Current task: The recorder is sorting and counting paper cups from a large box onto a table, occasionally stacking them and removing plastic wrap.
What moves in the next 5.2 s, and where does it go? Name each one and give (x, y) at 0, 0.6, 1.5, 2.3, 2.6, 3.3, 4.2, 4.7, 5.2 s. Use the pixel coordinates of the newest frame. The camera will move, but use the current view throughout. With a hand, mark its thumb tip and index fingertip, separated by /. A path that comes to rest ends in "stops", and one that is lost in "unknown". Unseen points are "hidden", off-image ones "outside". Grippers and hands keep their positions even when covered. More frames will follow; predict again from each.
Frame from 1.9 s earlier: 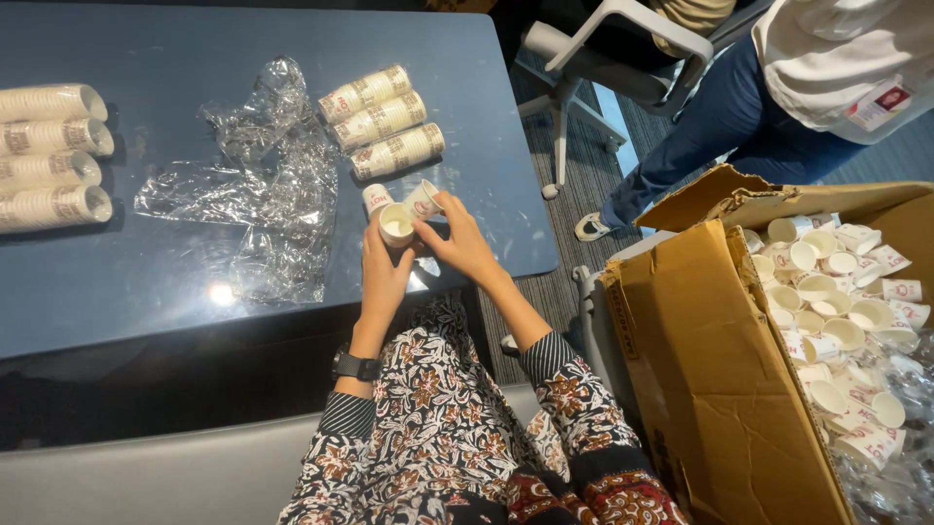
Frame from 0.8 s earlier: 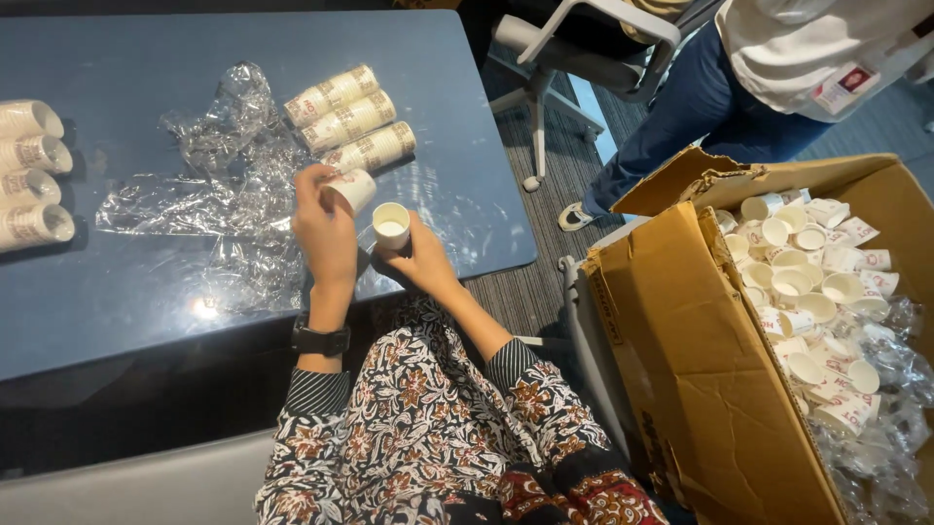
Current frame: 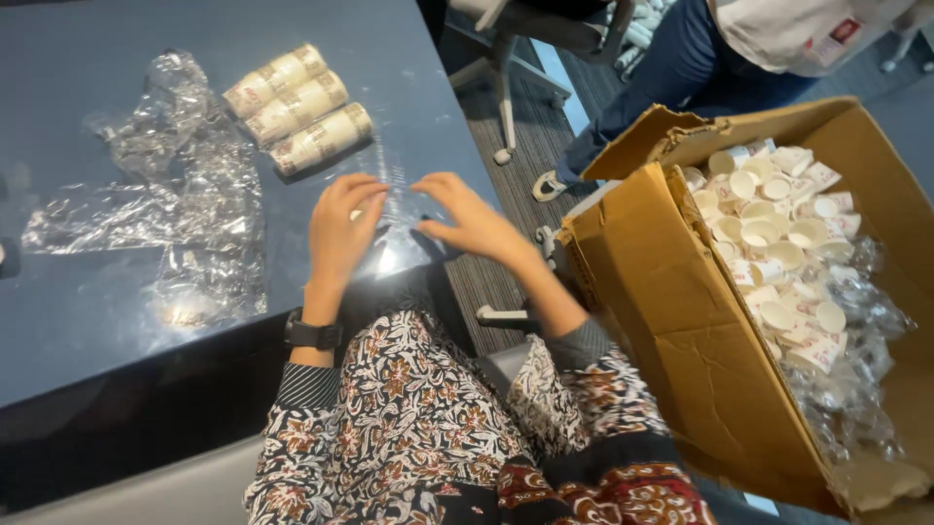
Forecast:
stack of nested paper cups: (360, 219) (360, 219) (360, 219) (360, 219) (360, 219) (360, 219) (402, 191) (392, 198) (383, 205)
white paper cup with red print: hidden hidden hidden (326, 160) (326, 160) (362, 192) (430, 167) (414, 190) hidden
white paper cup with red print: hidden hidden (778, 229) (368, 168) (368, 168) hidden hidden hidden (338, 178)
white paper cup with red print: hidden hidden (771, 206) (377, 152) (370, 161) stops
left hand: (384, 198)/(385, 192) (309, 211)/(299, 187) (302, 213)/(308, 194) (301, 215)/(307, 199) (304, 217)/(290, 191) (361, 224)/(353, 213) (398, 187)/(387, 174) (407, 223)/(396, 168) (305, 180)/(309, 156)
right hand: (420, 228)/(414, 188) (736, 239)/(759, 181) (766, 215)/(766, 201) (381, 148)/(375, 138) (544, 162)/(532, 142) (735, 182)/(731, 175) (373, 212)/(395, 162) (380, 222)/(393, 176) (361, 226)/(381, 189)

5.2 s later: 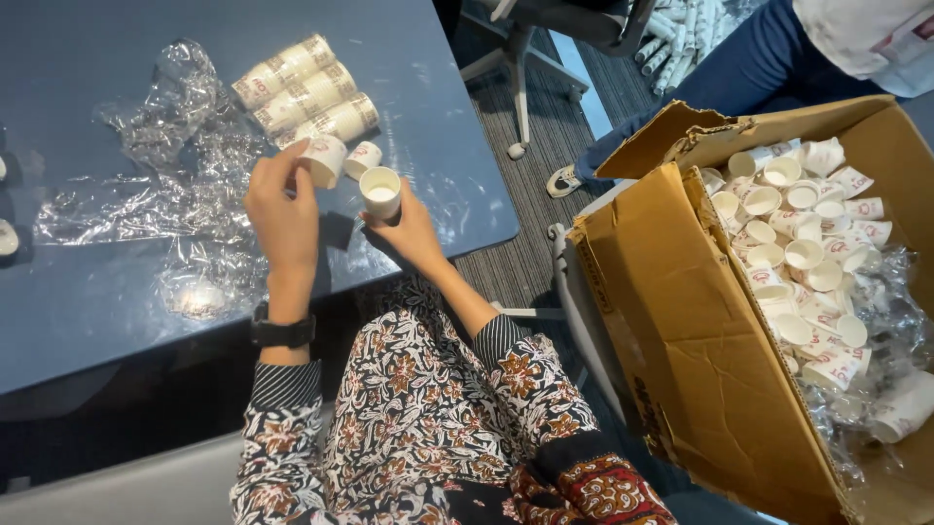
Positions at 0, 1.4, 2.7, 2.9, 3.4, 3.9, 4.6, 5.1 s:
stack of nested paper cups: (381, 195) (387, 201) (403, 182) stops
white paper cup with red print: (362, 159) (388, 183) hidden hidden hidden hidden hidden hidden
white paper cup with red print: hidden hidden hidden hidden (866, 246) (401, 155) (381, 138) (405, 170)
white paper cup with red print: hidden hidden hidden hidden hidden (413, 97) (448, 125) (457, 147)
white paper cup with red print: hidden hidden hidden hidden (881, 207) (429, 59) (492, 113) (497, 136)
left hand: (303, 167)/(307, 143) (392, 178)/(401, 145) (427, 167)/(430, 160) (423, 166)/(428, 159) (417, 170)/(416, 158) (411, 149)/(400, 111) (411, 159)/(397, 108) (411, 189)/(416, 153)
right hand: (359, 216)/(380, 180) (370, 226)/(389, 188) (734, 284)/(733, 256) (739, 284)/(732, 258) (839, 207)/(863, 184) (390, 100)/(391, 59) (464, 114)/(481, 93) (471, 135)/(487, 117)

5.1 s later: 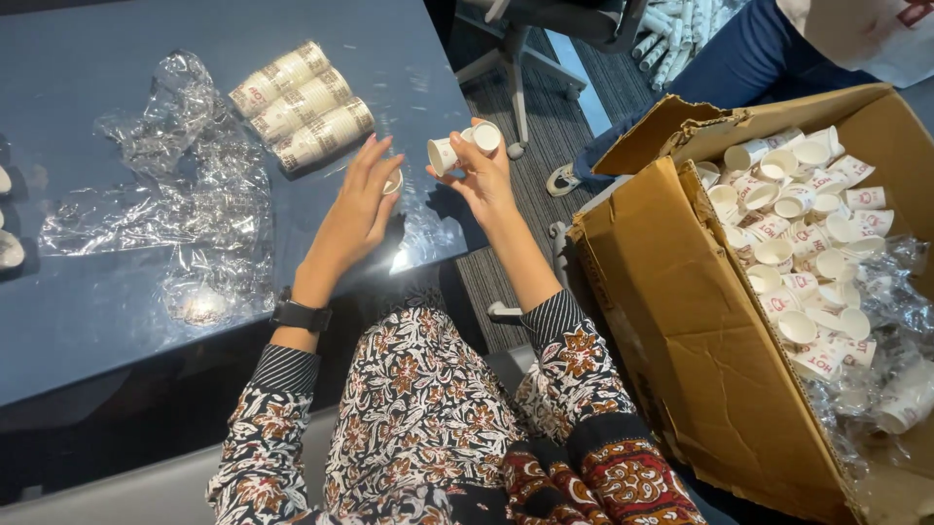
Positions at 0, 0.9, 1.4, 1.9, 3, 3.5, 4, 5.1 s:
stack of nested paper cups: (391, 190) (391, 190) (385, 195) (400, 191) (403, 194) (403, 195) (391, 193) (370, 193)
white paper cup with red print: (444, 152) (388, 176) hidden hidden hidden hidden hidden hidden
white paper cup with red print: hidden hidden hidden hidden hidden hidden (880, 180) (302, 230)
left hand: (397, 198)/(400, 162) (407, 204)/(408, 154) (399, 210)/(382, 164) (424, 220)/(402, 184) (426, 222)/(403, 188) (426, 224)/(403, 190) (417, 218)/(390, 190) (390, 210)/(355, 188)
right hand: (457, 139)/(473, 120) (487, 127)/(467, 118) (384, 214)/(376, 162) (808, 198)/(815, 182) (729, 285)/(750, 236) (743, 278)/(765, 243) (846, 193)/(890, 156) (364, 186)/(353, 154)

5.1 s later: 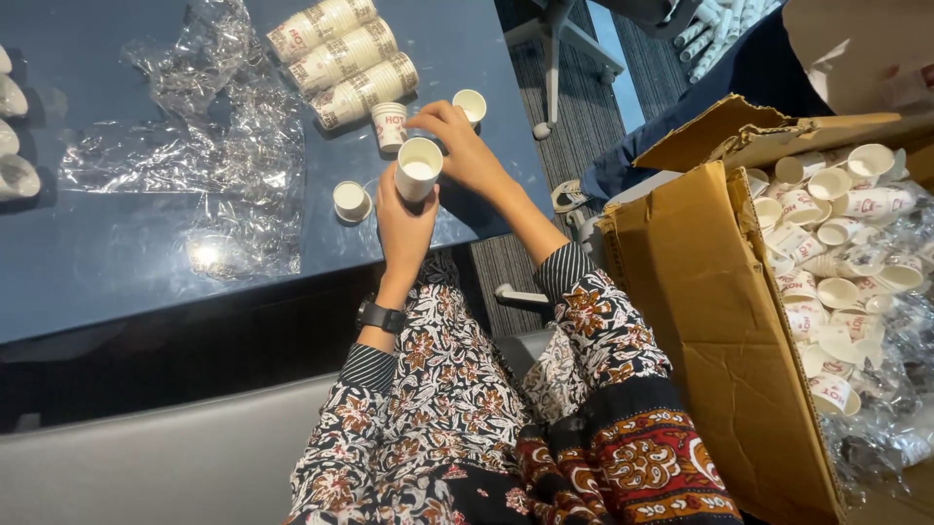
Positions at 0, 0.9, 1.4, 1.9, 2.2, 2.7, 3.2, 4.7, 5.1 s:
white paper cup with red print: (468, 106) (410, 149) hidden hidden hidden hidden hidden hidden hidden
white paper cup with red print: (350, 201) (350, 201) (350, 201) (355, 138) (415, 128) hidden hidden hidden hidden
white paper cup with red print: (390, 125) (390, 125) (390, 125) (390, 125) (396, 128) (403, 130) (377, 140) (436, 109) (444, 97)
left hand: (437, 189)/(404, 162) (434, 193)/(405, 162) (403, 226)/(381, 177) (344, 120)/(336, 97) (421, 139)/(401, 110) (362, 138)/(358, 123) (387, 152)/(360, 118) (429, 149)/(419, 120) (429, 149)/(398, 105)
right hand: (413, 161)/(407, 126) (417, 177)/(417, 154) (407, 185)/(421, 157) (398, 190)/(426, 116) (400, 190)/(427, 122) (420, 123)/(416, 108) (412, 148)/(403, 137) (439, 124)/(433, 120) (454, 111)/(449, 107)

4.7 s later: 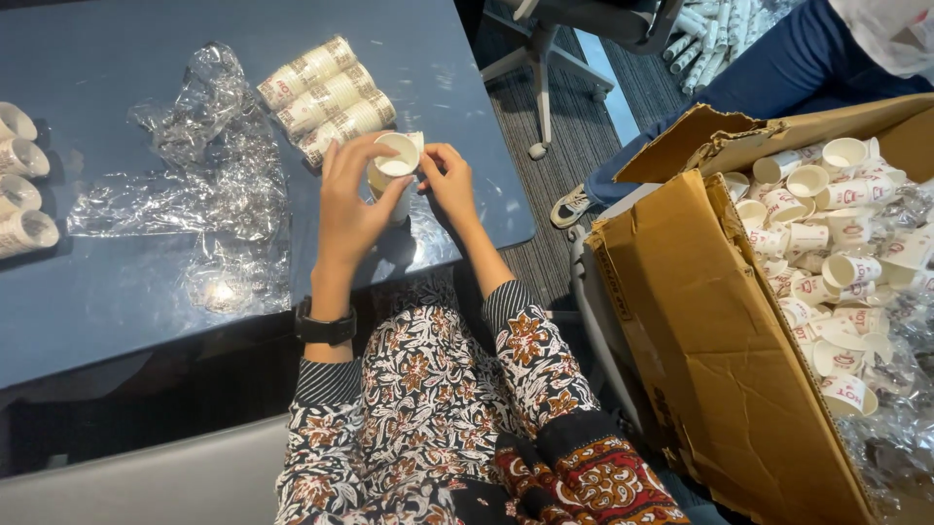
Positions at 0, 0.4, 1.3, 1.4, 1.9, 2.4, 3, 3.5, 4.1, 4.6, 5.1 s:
stack of nested paper cups: (394, 193) (394, 193) (394, 193) (394, 193) (391, 191) (393, 176) (381, 188) (386, 190) (418, 178) (453, 200) (453, 201)
white paper cup with red print: (413, 143) (420, 131) (301, 113) (304, 131) (355, 197) (359, 178) stops
clear plastic sleeve: (245, 222) (245, 222) (245, 222) (245, 222) (245, 222) (245, 222) (245, 222) (260, 227) (273, 231) (299, 200) (301, 229)
left hand: (408, 182)/(396, 156) (408, 181)/(375, 143) (316, 138)/(290, 101) (315, 154)/(304, 126) (367, 217)/(341, 193) (374, 231)/(332, 192) (366, 239)/(350, 204) (255, 153)/(248, 126) (269, 163)/(263, 166) (260, 125)/(225, 83) (434, 284)/(398, 250)
right hand: (422, 155)/(416, 152) (436, 141)/(431, 138) (426, 180)/(418, 167) (419, 195)/(409, 179) (393, 205)/(403, 188) (383, 194)/(416, 139) (376, 218)/(387, 166) (373, 222)/(402, 166) (400, 196)/(463, 142) (448, 204)/(497, 184) (450, 209)/(500, 181)

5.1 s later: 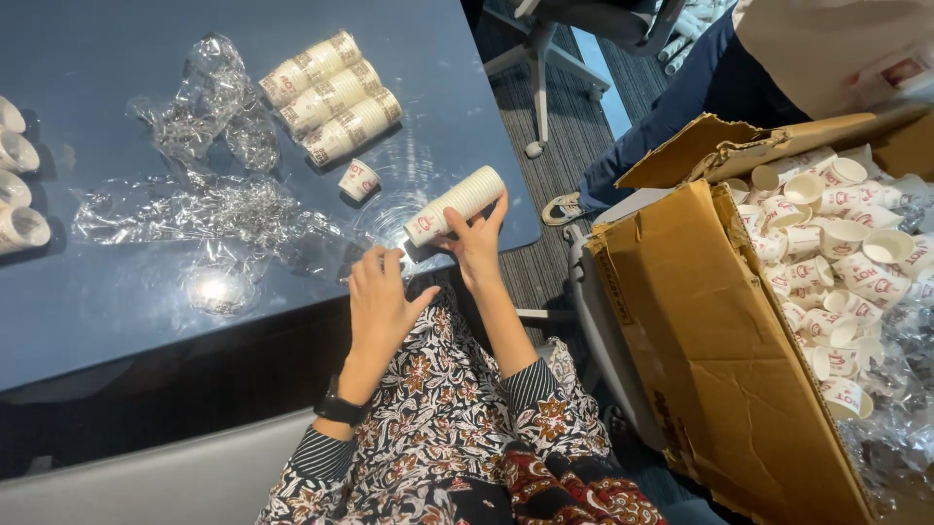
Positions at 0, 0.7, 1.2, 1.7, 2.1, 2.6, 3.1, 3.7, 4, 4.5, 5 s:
stack of nested paper cups: (454, 206) (434, 222) (442, 220) (434, 215) (430, 217) (428, 234) (426, 243) (404, 249) (378, 250) (375, 234) (356, 229)
clear plastic sleeve: (299, 233) (301, 233) (296, 261) (296, 256) (314, 266) (319, 261) (314, 285) (292, 300) (279, 287) (288, 244) (284, 162)
left hand: (432, 289)/(397, 253) (380, 241)/(378, 238) (410, 246)/(407, 229) (402, 260)/(385, 200) (397, 234)/(401, 215) (422, 257)/(416, 213) (406, 317)/(421, 220) (405, 279)/(410, 195) (420, 266)/(420, 192) (353, 292)/(279, 260) (388, 237)/(358, 210)
right hand: (450, 213)/(501, 185) (422, 238)/(488, 191) (427, 227)/(491, 203) (420, 226)/(488, 192) (433, 223)/(479, 208) (467, 241)/(451, 235) (470, 236)/(454, 241) (439, 244)/(433, 249) (430, 245)/(417, 242) (429, 240)/(401, 239) (407, 252)/(379, 278)

